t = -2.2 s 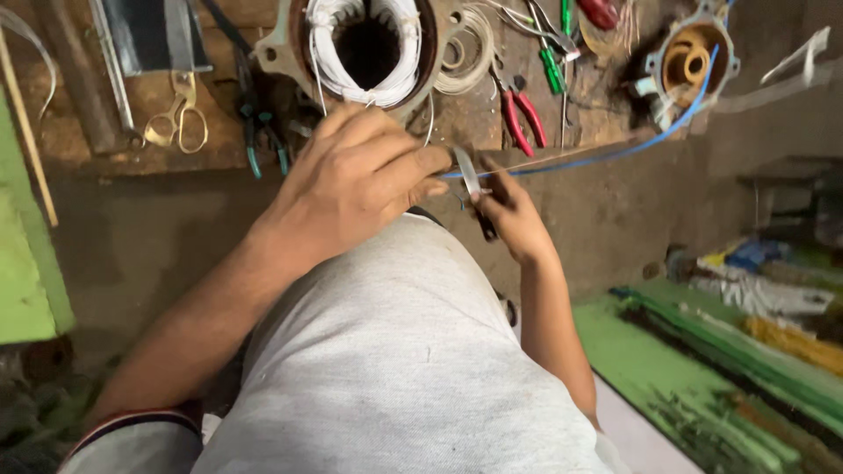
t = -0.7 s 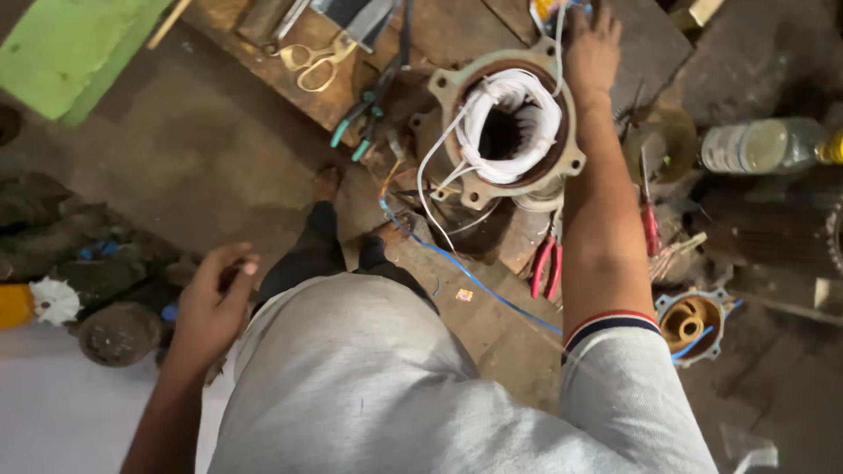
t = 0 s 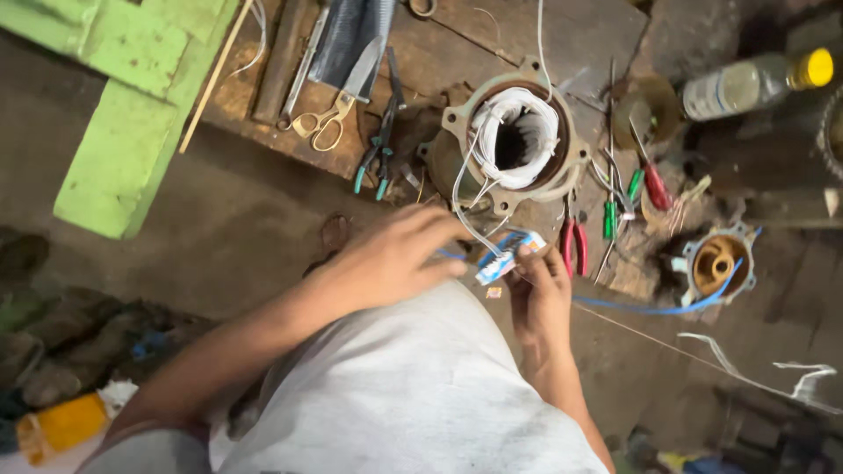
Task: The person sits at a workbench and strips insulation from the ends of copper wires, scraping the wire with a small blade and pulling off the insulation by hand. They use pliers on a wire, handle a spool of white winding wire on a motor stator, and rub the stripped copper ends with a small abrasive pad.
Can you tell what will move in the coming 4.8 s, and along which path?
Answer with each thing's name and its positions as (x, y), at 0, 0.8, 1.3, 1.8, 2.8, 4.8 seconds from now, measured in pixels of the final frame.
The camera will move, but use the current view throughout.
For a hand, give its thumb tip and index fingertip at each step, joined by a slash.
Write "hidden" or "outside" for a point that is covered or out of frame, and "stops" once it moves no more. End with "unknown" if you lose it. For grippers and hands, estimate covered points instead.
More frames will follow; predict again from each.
yellow and blue printed packet: (508, 257) (415, 294) (434, 294) (421, 294) (406, 332) outside
left hand: (454, 267)/(458, 232) (393, 279)/(408, 269) (408, 285)/(414, 273) (395, 293)/(396, 274) (358, 328)/(368, 324) (356, 264)/(361, 237)
right hand: (529, 247)/(531, 240) (435, 303)/(439, 291) (459, 300)/(456, 281) (433, 291)/(439, 272) (422, 333)/(433, 321) outside

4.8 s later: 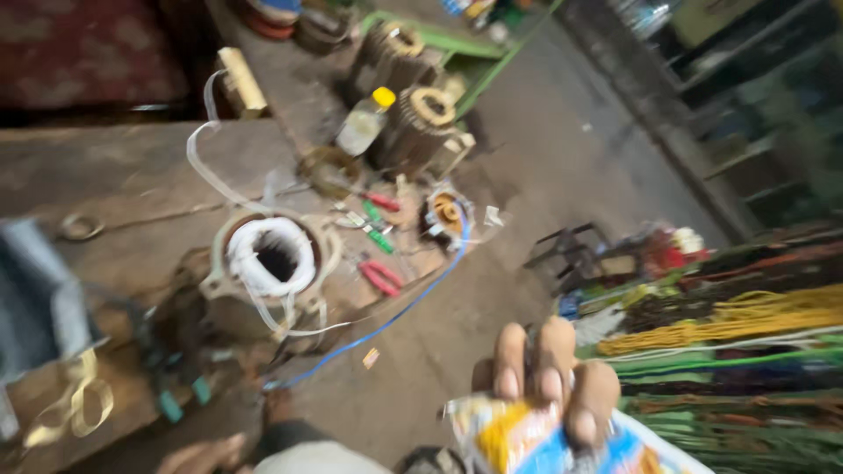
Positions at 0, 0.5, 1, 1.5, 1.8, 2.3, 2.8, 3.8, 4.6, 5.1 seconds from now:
yellow and blue printed packet: (553, 445) (295, 407) (263, 448) (133, 395) (19, 345) (50, 340) hidden hidden hidden hidden
white stator lead wire: (270, 323) (270, 323) (270, 323) (270, 323) (270, 323) (270, 323) (270, 323) (270, 323) (270, 323) (317, 347)
cable with yellow and red leads: (241, 367) (241, 367) (241, 367) (241, 367) (241, 367) (247, 368) (306, 389) (333, 377) stops
left hand: (247, 450)/(230, 425) (264, 452)/(258, 411) (237, 464)/(242, 413) (81, 410)/(83, 392) (101, 357)/(80, 352) (249, 355)/(254, 356) (323, 391)/(311, 389) (354, 384)/(334, 381) (338, 385)/(336, 389) (338, 377)/(332, 377)
right hand: (550, 423)/(543, 400) (308, 416)/(300, 409) (314, 413)/(288, 425) (297, 435)/(281, 416) (327, 426)/(317, 411) (336, 394)/(324, 383) (340, 374)/(320, 370) (355, 358)/(353, 354) (367, 329)/(362, 317) (360, 387)/(355, 389)

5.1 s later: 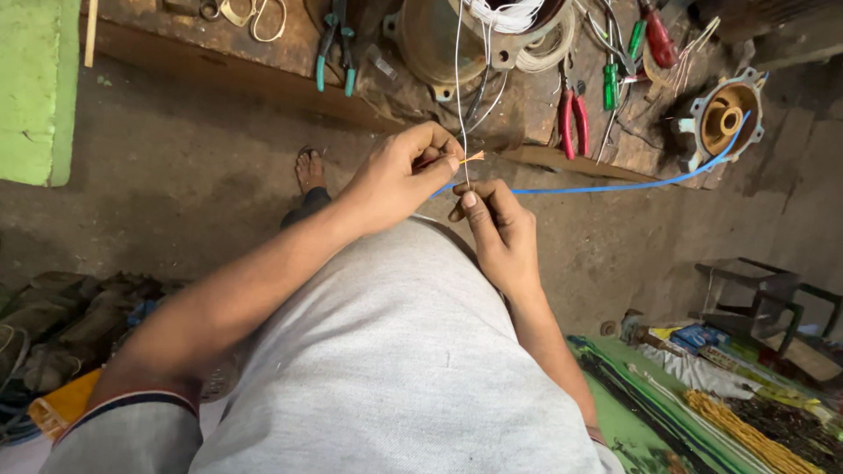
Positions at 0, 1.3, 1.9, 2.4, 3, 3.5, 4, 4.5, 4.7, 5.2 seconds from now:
cable with yellow and red leads: (457, 162) (453, 151) (447, 151) (444, 149) (440, 148) (439, 148) stops
left hand: (456, 163)/(451, 160) (467, 162)/(462, 160) (457, 164)/(452, 160) (448, 167)/(448, 159) (443, 166)/(445, 158) (441, 165)/(445, 156) (442, 163)/(445, 152) (439, 165)/(442, 156) (441, 163)/(439, 155) (448, 162)/(443, 155)
right hand: (468, 194)/(462, 194) (471, 184)/(470, 186) (456, 197)/(460, 205) (456, 206)/(454, 209) (488, 152)/(489, 159) (458, 166)/(457, 173) (444, 193)/(444, 200) (463, 188)/(458, 194) (452, 177)/(449, 184) (460, 169)/(458, 177)

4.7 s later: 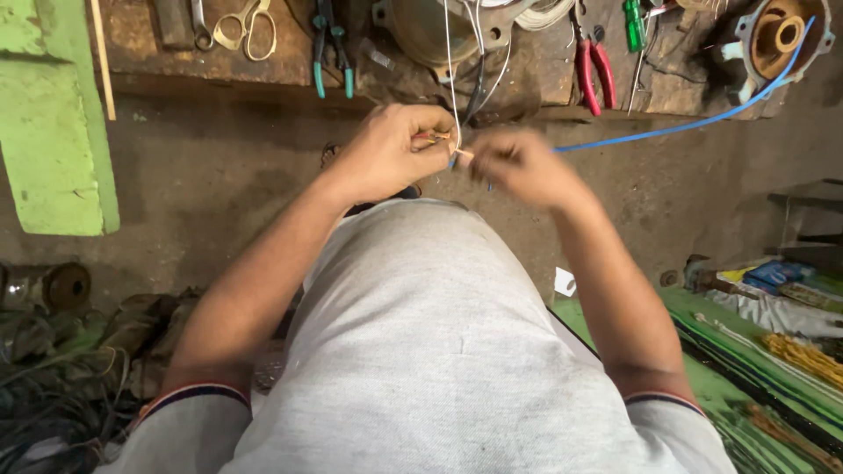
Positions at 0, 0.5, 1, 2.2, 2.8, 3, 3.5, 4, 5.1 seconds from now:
right hand: (467, 161)/(466, 169) (473, 153)/(473, 162) (457, 189)/(452, 194) (462, 193)/(461, 195) (468, 175)/(467, 184) (480, 164)/(478, 165) (459, 192)/(461, 161) (466, 170)/(462, 156) (468, 163)/(470, 167)

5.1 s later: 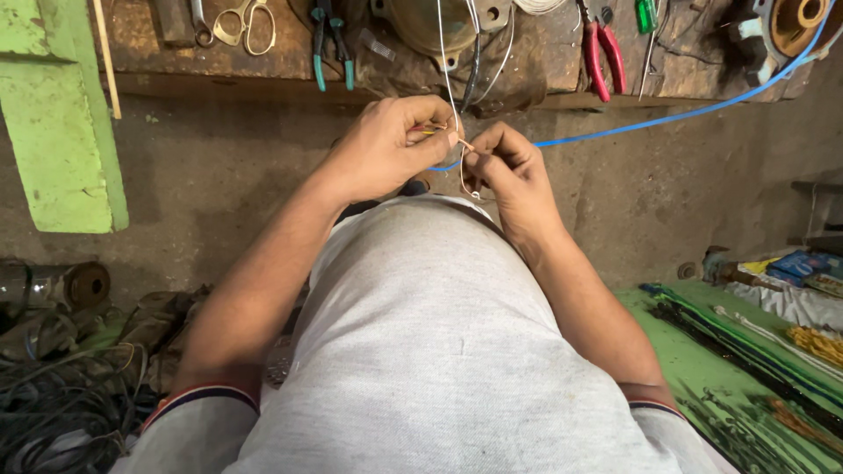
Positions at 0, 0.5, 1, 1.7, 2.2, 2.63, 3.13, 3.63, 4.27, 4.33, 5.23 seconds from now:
red-handled combination pliers: (599, 50) (599, 50) (599, 50) (599, 50) (599, 50) (599, 50) (599, 50) (599, 50) (599, 50) (599, 50) (632, 61)
white stator lead wire: (450, 99) (449, 97) (449, 97) (450, 102) (449, 101) (457, 100) (456, 99) (440, 75) (407, 67) (430, 59) (430, 59)
cable with yellow and red leads: (432, 129) (433, 127) (431, 126) (434, 130) (434, 130) (440, 132) (438, 130) (425, 123) (420, 104) (437, 98) (437, 98)
left hand: (458, 138)/(454, 133) (454, 137)/(450, 131) (452, 137)/(450, 134) (452, 140)/(449, 136) (454, 138)/(450, 130) (456, 142)/(455, 134) (458, 139)/(458, 126) (457, 125)/(447, 116) (434, 90)/(419, 65) (410, 74)/(391, 42) (373, 16)/outside
right hand: (472, 155)/(474, 160) (483, 157)/(489, 139) (478, 145)/(484, 129) (515, 205)/(515, 192) (460, 180)/(476, 172) (471, 134)/(471, 146) (476, 131)/(467, 134) (463, 141)/(472, 136) (469, 101)/(473, 102) (512, 68)/(518, 47) (667, 19)/(632, 29)

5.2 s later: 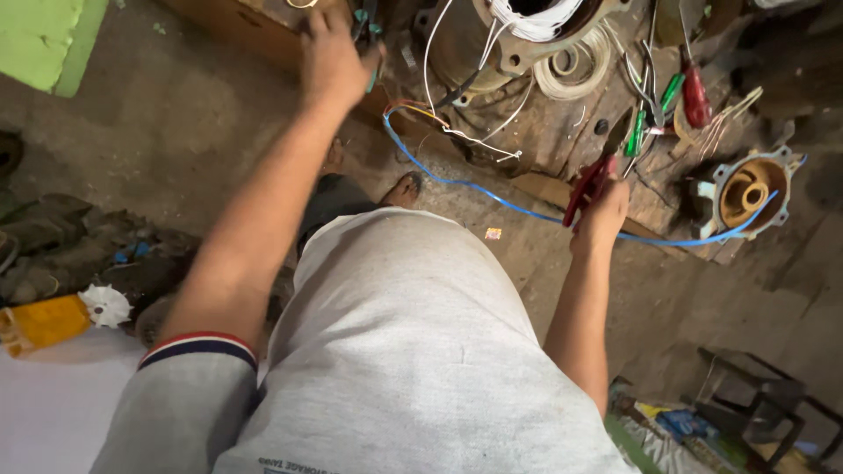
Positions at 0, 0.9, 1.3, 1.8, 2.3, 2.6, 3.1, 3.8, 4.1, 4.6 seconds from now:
red-handled combination pliers: (597, 175) (550, 197) (532, 196) (510, 193) (510, 164) (514, 167) (517, 168) (529, 166) (525, 182) (540, 173)
teal-handled long-nose pliers: (366, 29) (325, 150) (391, 173) (397, 172) (401, 174) (401, 170) (405, 173) (413, 165) stops
white stator lead wire: (427, 82) (427, 82) (427, 82) (434, 84) (435, 85) (438, 84) (442, 88) (443, 87) (454, 95) (455, 89)
cable with yellow and red leads: (419, 111) (419, 111) (419, 111) (415, 116) (413, 118) (415, 121) (420, 128) (416, 130) (426, 139) (421, 137)
left hand: (395, 25)/outside (343, 187)/(342, 180) (395, 191)/(369, 192) (399, 185)/(375, 190) (395, 193)/(381, 190) (394, 191)/(371, 198) (398, 194)/(376, 198) (402, 185)/(378, 187) stops
right hand: (625, 143)/(598, 139) (529, 209)/(525, 211) (512, 211)/(513, 212) (496, 226)/(513, 212) (496, 184)/(513, 176) (501, 190)/(515, 186) (502, 191)/(522, 185) (515, 193)/(528, 188) (502, 251)/(506, 207) (502, 197)/(514, 154)

